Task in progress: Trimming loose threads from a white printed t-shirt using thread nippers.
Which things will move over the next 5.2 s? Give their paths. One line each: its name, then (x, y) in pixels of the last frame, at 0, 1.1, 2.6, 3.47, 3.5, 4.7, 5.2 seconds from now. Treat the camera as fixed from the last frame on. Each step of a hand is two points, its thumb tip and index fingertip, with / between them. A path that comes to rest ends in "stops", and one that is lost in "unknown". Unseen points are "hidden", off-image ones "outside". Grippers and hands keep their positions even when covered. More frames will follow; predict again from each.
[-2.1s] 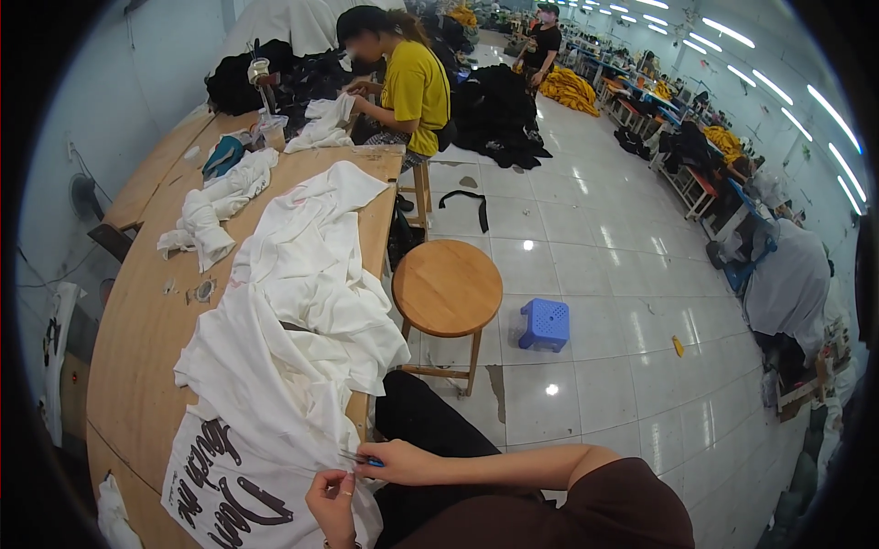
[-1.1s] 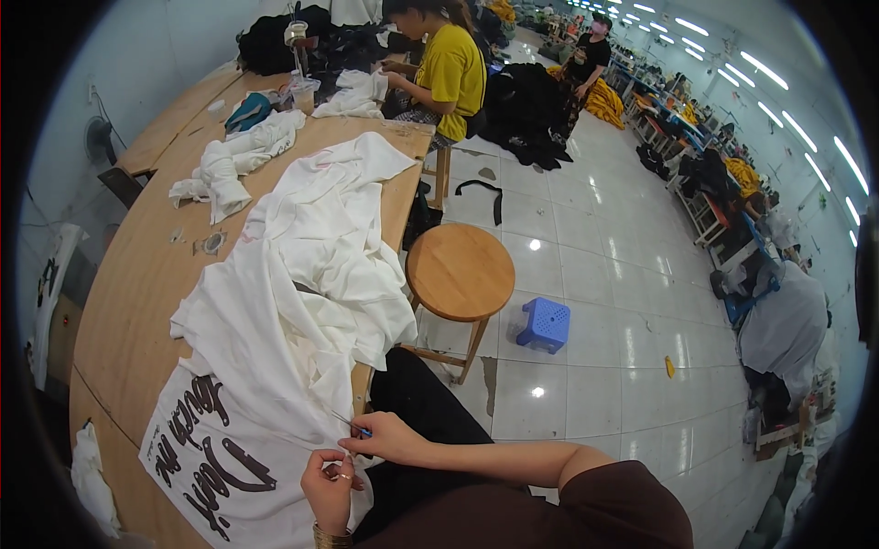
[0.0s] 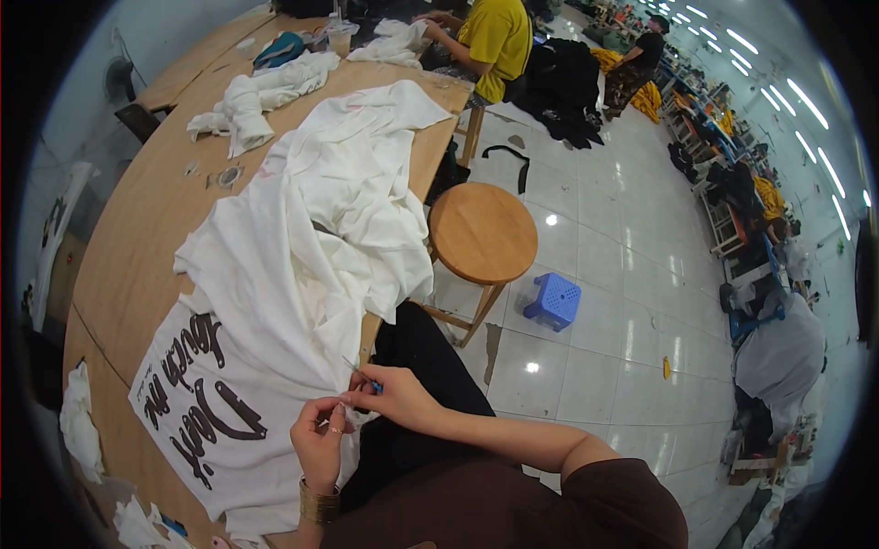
white printed t-shirt: (268, 316) (256, 360) (265, 363) stops
blue-handled thread nippers: (368, 380) (378, 430) (392, 436) (392, 432) stops
left hand: (340, 407)/(340, 404) (341, 421)/(336, 415) (351, 416)/(353, 412) stops
right hand: (345, 394)/(355, 390) (368, 410)/(366, 441) (381, 412)/(377, 441) (380, 409)/(379, 436) stops

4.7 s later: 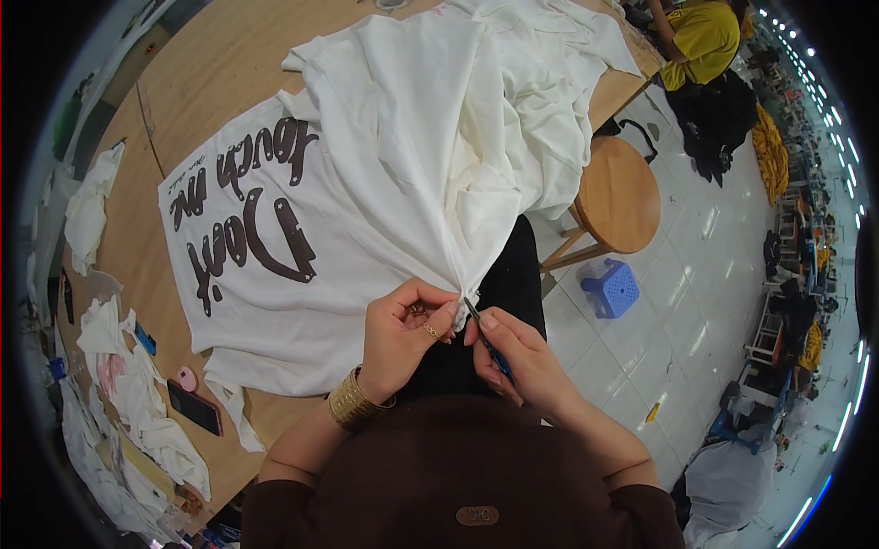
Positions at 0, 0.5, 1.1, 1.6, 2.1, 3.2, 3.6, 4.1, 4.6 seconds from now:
white printed t-shirt: (374, 199) (373, 198) (374, 198) (373, 198) (373, 197) (371, 197) (372, 197) (365, 189) (358, 187)
blue-handled thread nippers: (489, 344) (487, 342) (490, 343) (485, 333) (489, 332) (497, 296) (492, 279) (488, 294) (486, 296)
left hand: (453, 306)/(455, 301) (453, 307)/(451, 301) (449, 303)/(453, 299) (449, 306)/(450, 299) (443, 302)/(448, 299) (445, 307)/(446, 301) (443, 304)/(444, 298) (415, 288)/(422, 285) (406, 278)/(414, 276)
right hand: (490, 316)/(470, 342) (488, 314)/(472, 343) (489, 315)/(472, 345) (484, 312)/(472, 339) (487, 308)/(475, 338) (492, 302)/(491, 317) (465, 283)/(469, 287) (459, 288)/(462, 269) (456, 285)/(461, 274)

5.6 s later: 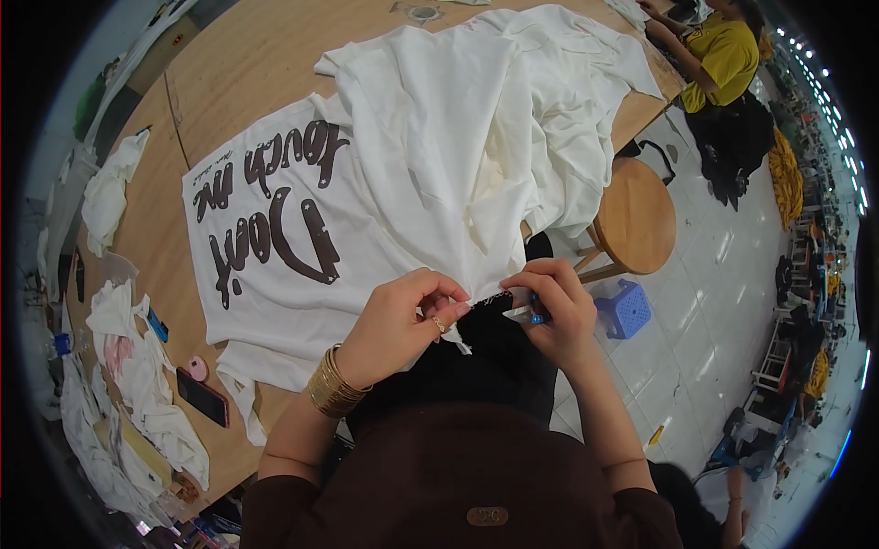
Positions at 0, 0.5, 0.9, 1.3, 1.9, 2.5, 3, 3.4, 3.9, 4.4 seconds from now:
blue-handled thread nippers: (534, 309) (557, 293) (500, 350) (503, 346) (513, 335) (499, 332) stops
right hand: (521, 298)/(511, 283) (534, 303)/(525, 283) (510, 326)/(477, 349) (512, 319)/(481, 346) (518, 305)/(491, 339) (504, 320)/(492, 351) (507, 320)/(496, 354) stops

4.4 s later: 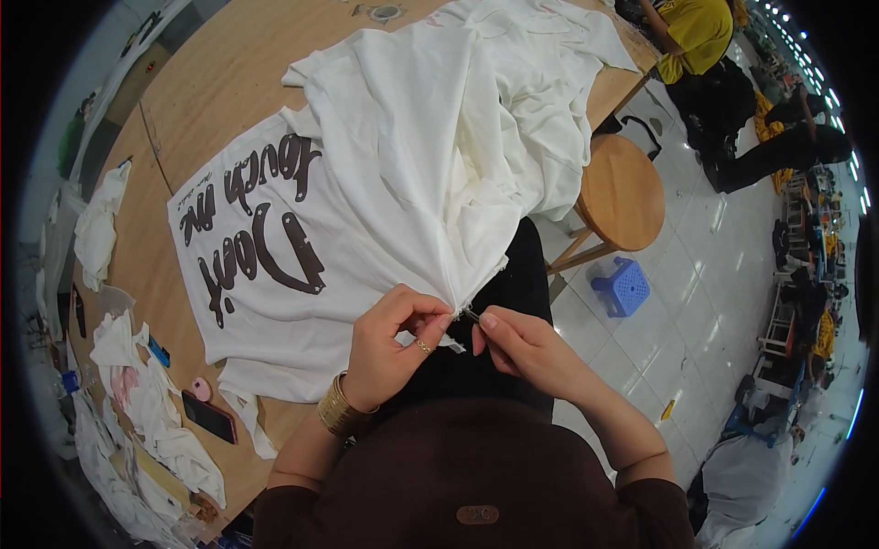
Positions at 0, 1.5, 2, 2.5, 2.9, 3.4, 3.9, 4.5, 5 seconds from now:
white printed t-shirt: (375, 207) (373, 207) (374, 209) (381, 197) (403, 173) (427, 157) (387, 187) (360, 207) (361, 206)
blue-handled thread nippers: (483, 324) (479, 324) (479, 326) (497, 311) (453, 289) (454, 265) (503, 312) (466, 350) (468, 340)
left hand: (444, 322)/(443, 312) (441, 320)/(440, 312) (440, 323)/(440, 316) (437, 322)/(435, 314) (411, 302)/(407, 294) (420, 279)/(417, 275) (423, 304)/(421, 302) (426, 324)/(424, 317) (435, 324)/(430, 316)
right hand: (489, 315)/(484, 352) (483, 319)/(489, 349) (481, 322)/(488, 352) (474, 311)/(472, 328) (426, 296)/(436, 289) (437, 273)/(444, 259) (490, 313)/(472, 302) (464, 324)/(447, 349) (473, 310)/(453, 343)

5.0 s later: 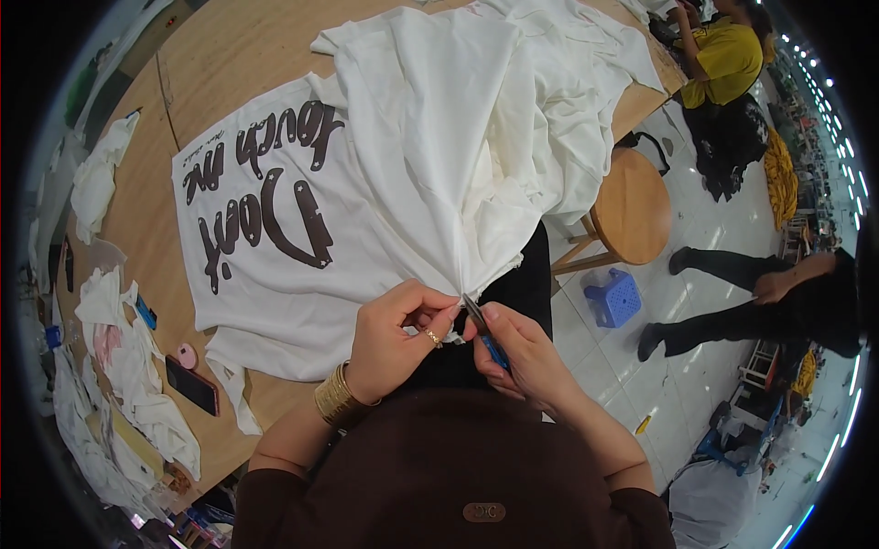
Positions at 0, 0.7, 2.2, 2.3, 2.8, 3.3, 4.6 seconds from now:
blue-handled thread nippers: (485, 335) (486, 340) (494, 332) (494, 334) (493, 319) (489, 316) (491, 340)
left hand: (452, 314)/(447, 306) (452, 310)/(453, 303) (463, 303)/(464, 296) (463, 303)/(465, 297) (463, 301)/(464, 296) (460, 304)/(460, 296) (450, 305)/(455, 300)
right hand: (494, 305)/(469, 336) (489, 316)/(472, 345) (500, 307)/(478, 337) (501, 307)/(478, 335) (494, 309)/(487, 322) (494, 310)/(487, 324) (497, 312)/(479, 346)

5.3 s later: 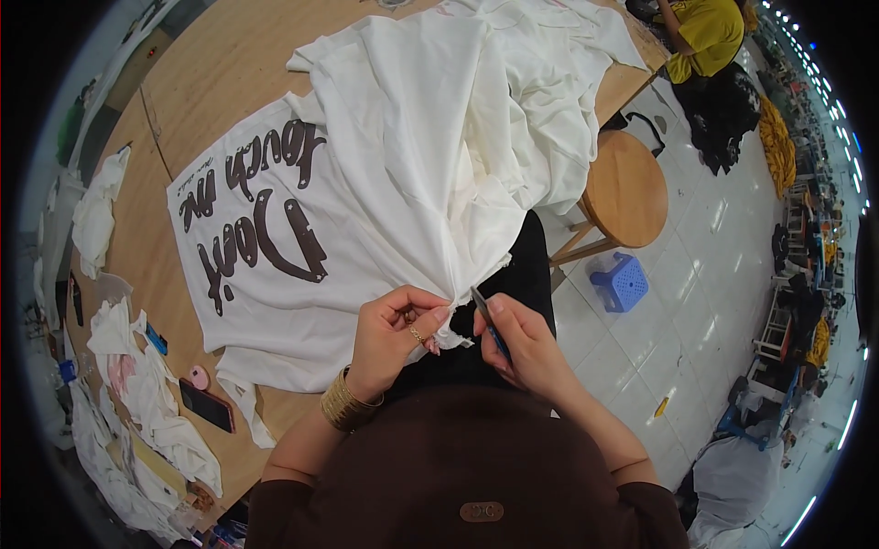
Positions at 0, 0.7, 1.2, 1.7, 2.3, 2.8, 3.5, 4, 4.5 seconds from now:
blue-handled thread nippers: (492, 327) (482, 338) (482, 337) (485, 337) (490, 293) (487, 286) (481, 336) stops
right hand: (498, 299)/(482, 331) (483, 311)/(475, 344) (478, 310)/(474, 342) (484, 309)/(473, 342) (457, 292)/(471, 300) (489, 288)/(484, 298) (482, 309)/(462, 336) stops

